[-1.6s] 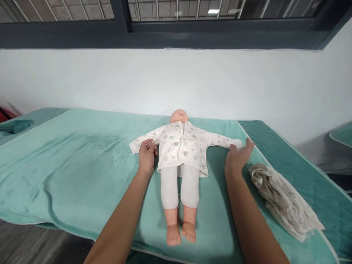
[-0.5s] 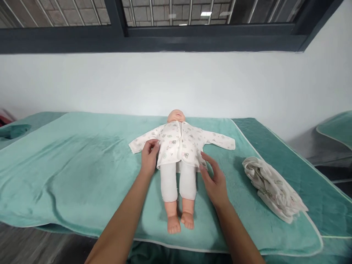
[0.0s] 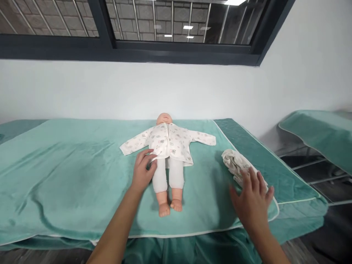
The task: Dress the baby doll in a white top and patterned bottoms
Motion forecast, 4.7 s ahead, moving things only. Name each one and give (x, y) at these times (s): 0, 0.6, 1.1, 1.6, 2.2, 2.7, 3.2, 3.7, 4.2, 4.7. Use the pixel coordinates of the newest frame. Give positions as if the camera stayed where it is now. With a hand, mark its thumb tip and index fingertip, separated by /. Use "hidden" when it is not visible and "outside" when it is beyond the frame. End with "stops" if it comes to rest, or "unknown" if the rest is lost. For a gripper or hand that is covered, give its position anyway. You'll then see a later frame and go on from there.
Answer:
patterned baby pants: (240, 167) (200, 166) (163, 171) (151, 167) (160, 159) (162, 154) (155, 161) (161, 169) (165, 169) (151, 165)
left hand: (154, 160)/(157, 157) (152, 165)/(150, 168) (149, 172)/(148, 165) (133, 155)/(133, 153) (161, 148)/(157, 127) (148, 138)/(150, 133) (156, 124)/(152, 124) (176, 152)/(173, 143) (168, 156)/(173, 149) (152, 139)/(155, 133)
right hand: (232, 180)/(239, 169) (209, 157)/(205, 152) (166, 179)/(167, 160) (163, 166)/(163, 159) (161, 143)/(158, 138) (169, 121)/(169, 120) (152, 97)/(162, 109) (167, 88)/(164, 107) (170, 114)/(165, 124) (162, 154)/(157, 151)

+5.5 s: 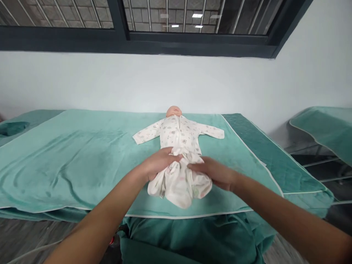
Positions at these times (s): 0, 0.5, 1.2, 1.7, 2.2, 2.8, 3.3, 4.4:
patterned baby pants: (179, 180) (187, 193) (189, 167) (181, 165) (176, 165) (180, 163) (174, 165) (178, 191)
left hand: (188, 156)/(188, 154) (184, 176)/(186, 175) (185, 154)/(185, 152) (180, 150)/(175, 151) (182, 144)/(178, 145) (181, 140)/(181, 144) (176, 143)/(175, 146) (166, 193)/(166, 194)
right hand: (189, 163)/(181, 163) (194, 179)/(192, 172) (198, 153)/(197, 150) (194, 151)/(194, 143) (179, 150)/(182, 150) (183, 145)/(183, 142) (176, 153)/(175, 151) (181, 169)/(178, 170)

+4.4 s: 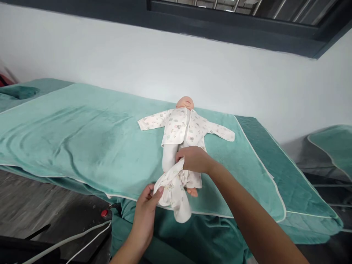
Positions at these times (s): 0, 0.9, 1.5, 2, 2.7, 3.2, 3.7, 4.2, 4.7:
patterned baby pants: (176, 187) (174, 160) (174, 160) (171, 160) (177, 161) stops
white baby top: (185, 127) (185, 127) (185, 127) (185, 127) (187, 123) (201, 129) stops
left hand: (163, 185)/(163, 186) (166, 135)/(166, 133) (159, 143)/(156, 144) (161, 148)/(159, 154) (179, 143)/(178, 135) (143, 120)/(143, 123) (152, 132)/(151, 131) (163, 148)/(164, 146) (162, 150)/(161, 147)
right hand: (183, 165)/(179, 165) (182, 152)/(181, 154) (177, 158)/(177, 150) (176, 159)/(177, 152) (186, 141)/(192, 139) (221, 136)/(219, 141) (204, 147)/(204, 150) (192, 153)/(199, 157) (191, 158)/(196, 161)

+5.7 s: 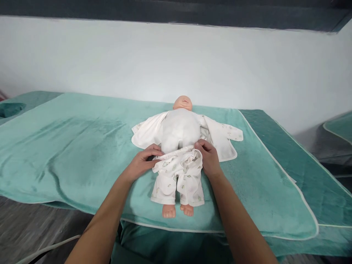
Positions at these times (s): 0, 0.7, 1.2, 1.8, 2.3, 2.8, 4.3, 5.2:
patterned baby pants: (178, 173) (179, 168) (173, 168) (179, 166) (183, 166) (181, 166) (186, 165) (183, 162)
left hand: (162, 161)/(165, 158) (160, 131)/(160, 132) (157, 127)/(155, 128) (161, 127)/(159, 129) (169, 132)/(167, 132) (169, 130)/(172, 134) (169, 133)/(171, 133) (167, 128)/(164, 129)
right hand: (195, 143)/(198, 151) (199, 140)/(201, 150) (192, 149)/(198, 157) (202, 131)/(202, 130) (199, 134)/(201, 140) (200, 137)/(204, 139) (194, 137)/(191, 134) (196, 131)/(193, 129)

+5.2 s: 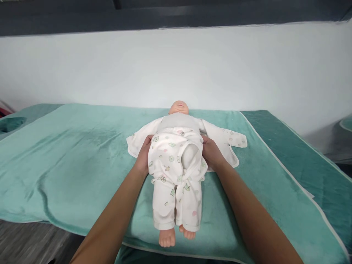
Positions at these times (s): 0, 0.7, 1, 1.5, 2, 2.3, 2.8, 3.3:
left hand: (159, 138)/(157, 138) (162, 140)/(161, 137) (164, 140)/(158, 142) (161, 128)/(155, 130) (170, 132)/(166, 133) (164, 121)/(161, 124) (168, 122)/(167, 125) (168, 119)/(166, 119)
right hand: (191, 139)/(189, 137) (201, 144)/(200, 139) (198, 142)/(201, 140) (197, 132)/(201, 135) (190, 135)/(193, 135) (188, 123)/(191, 125) (187, 120)/(190, 128) (188, 118)/(190, 122)

